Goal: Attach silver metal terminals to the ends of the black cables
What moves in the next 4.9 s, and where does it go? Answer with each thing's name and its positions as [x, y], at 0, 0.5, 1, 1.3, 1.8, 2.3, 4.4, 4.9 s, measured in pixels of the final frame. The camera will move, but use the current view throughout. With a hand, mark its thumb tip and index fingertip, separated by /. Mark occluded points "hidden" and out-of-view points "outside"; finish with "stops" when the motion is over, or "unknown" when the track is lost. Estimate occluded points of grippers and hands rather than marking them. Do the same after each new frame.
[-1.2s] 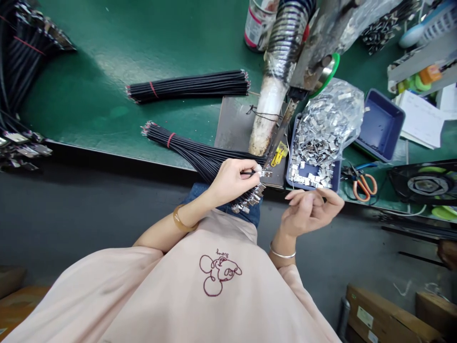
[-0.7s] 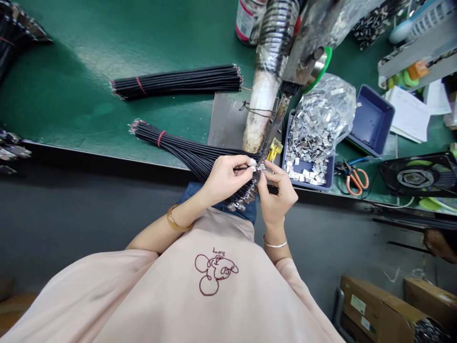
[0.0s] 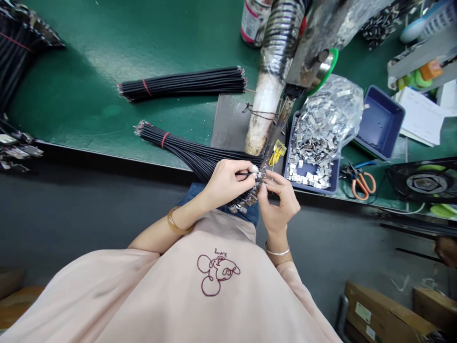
right hand: [262, 186]/[262, 188] [263, 185]/[263, 186] [263, 183]/[265, 185] [261, 182]/[258, 189] [271, 181]/[272, 182] [264, 179]/[264, 182] [302, 167]/[301, 170] [300, 166]/[299, 169]

